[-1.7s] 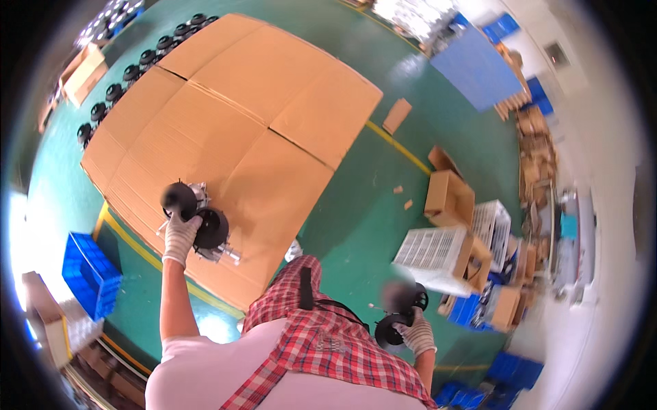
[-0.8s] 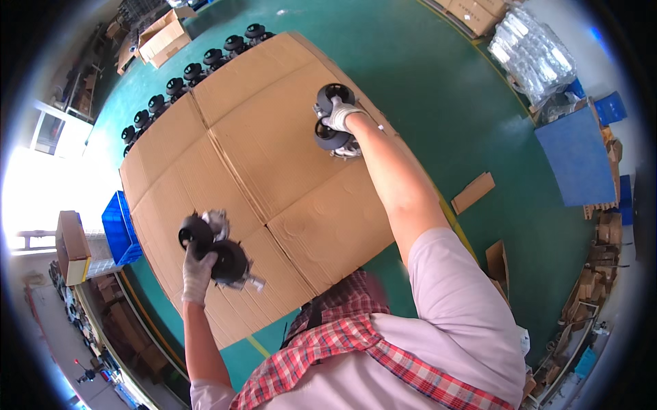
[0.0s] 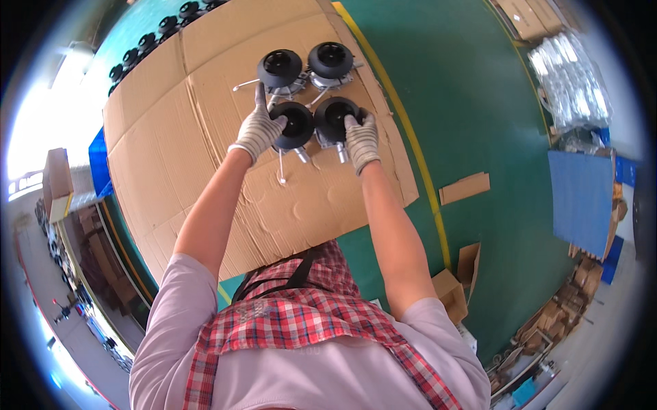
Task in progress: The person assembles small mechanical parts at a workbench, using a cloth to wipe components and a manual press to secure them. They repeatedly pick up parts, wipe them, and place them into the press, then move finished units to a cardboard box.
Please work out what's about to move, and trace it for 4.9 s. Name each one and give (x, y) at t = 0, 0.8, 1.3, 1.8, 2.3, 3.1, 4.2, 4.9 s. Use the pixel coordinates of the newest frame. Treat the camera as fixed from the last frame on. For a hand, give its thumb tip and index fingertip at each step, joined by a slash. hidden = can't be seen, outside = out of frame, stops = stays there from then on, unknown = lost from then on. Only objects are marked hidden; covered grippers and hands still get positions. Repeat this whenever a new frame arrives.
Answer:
pair of blower assemblies with black impellers: (285, 98) (263, 133) (263, 133) hidden hidden hidden hidden hidden
blower assembly with black impeller: (337, 121) (235, 174) (235, 174) hidden hidden hidden hidden hidden
black round impeller: hidden hidden hidden (112, 348) (112, 348) (113, 340) (98, 334) (98, 334)
silver motor housing: hidden hidden hidden (131, 364) (131, 364) (131, 363) (119, 348) (118, 347)
left hand: (283, 119)/(255, 88) (202, 344)/(197, 342) (250, 370)/(256, 370) (187, 366)/(189, 366) (170, 363)/(175, 364) (131, 362)/(130, 365) (133, 367)/(135, 371) (133, 372)/(136, 375)
right hand: (347, 111)/(359, 109) (191, 245)/(186, 235) (191, 234)/(194, 229) (110, 269)/(110, 263) (117, 330)/(117, 327) (112, 339)/(112, 333) (119, 352)/(118, 347) (115, 347)/(112, 346)

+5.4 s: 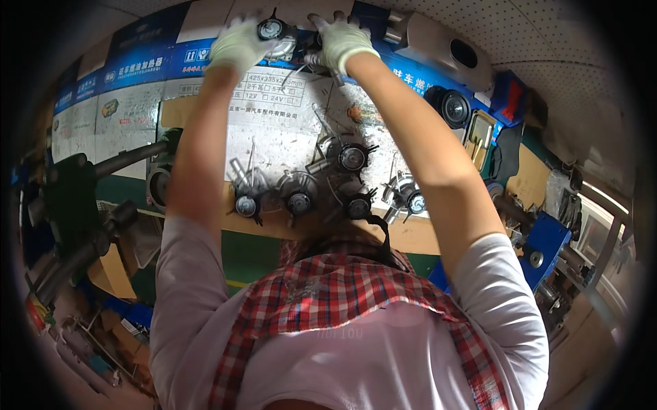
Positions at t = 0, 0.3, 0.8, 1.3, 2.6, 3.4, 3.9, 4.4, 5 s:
silver motor housing: (273, 37) (281, 54) (290, 141) (290, 141) (290, 141) (290, 141) hidden hidden hidden
silver motor housing: (319, 53) (343, 72) (404, 137) (404, 137) (404, 137) (404, 137) hidden hidden hidden
left hand: (279, 51)/(259, 25) (283, 57)/(287, 31) (286, 134)/(276, 103) (390, 220)/(396, 194) (322, 182)/(289, 177) (346, 276)/(331, 267) (432, 263)/(425, 258) (453, 250)/(448, 243) (519, 285)/(513, 277)
right hand: (319, 59)/(324, 26) (349, 83)/(350, 59) (451, 176)/(466, 161) (406, 216)/(422, 191) (431, 310)/(438, 303) (435, 309)/(437, 304) (488, 312)/(489, 307) (497, 321)/(497, 319) (501, 293)/(500, 292)

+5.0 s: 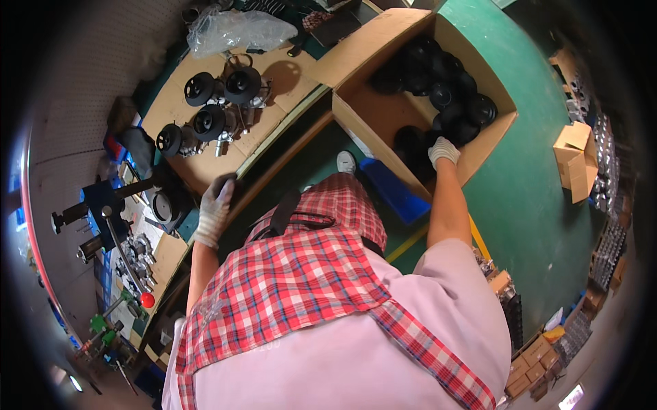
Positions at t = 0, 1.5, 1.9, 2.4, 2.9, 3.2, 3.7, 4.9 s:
stack of black round impellers: hidden (344, 94) (334, 105) (349, 95) (324, 107) (320, 103) (310, 90) (314, 86)
left hand: (232, 180)/(237, 175) (309, 82)/(348, 80) (301, 82)/(333, 80) (347, 93)/(354, 80) (333, 115)/(336, 98) (330, 122)/(331, 99) (343, 114)/(348, 86) (332, 121)/(334, 90)
right hand: (435, 145)/(441, 143) (374, 117)/(368, 105) (401, 139)/(408, 129) (373, 77)/(381, 65) (426, 104)/(433, 104) (425, 137)/(422, 130) (404, 27)/(405, 12) (415, 122)/(413, 123)

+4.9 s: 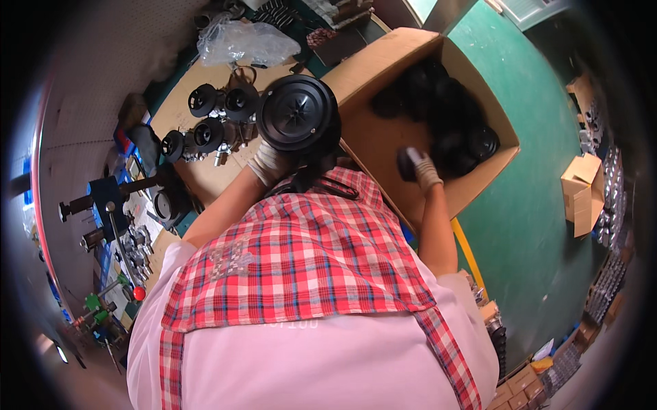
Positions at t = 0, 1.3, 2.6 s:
stack of black round impellers: (299, 117) (299, 123) (145, 318)
left hand: (316, 151)/(317, 122) (256, 130)/(278, 126) (156, 327)/(157, 315)
right hand: (408, 149)/(408, 149) (296, 94)/(295, 81) (128, 321)/(132, 312)

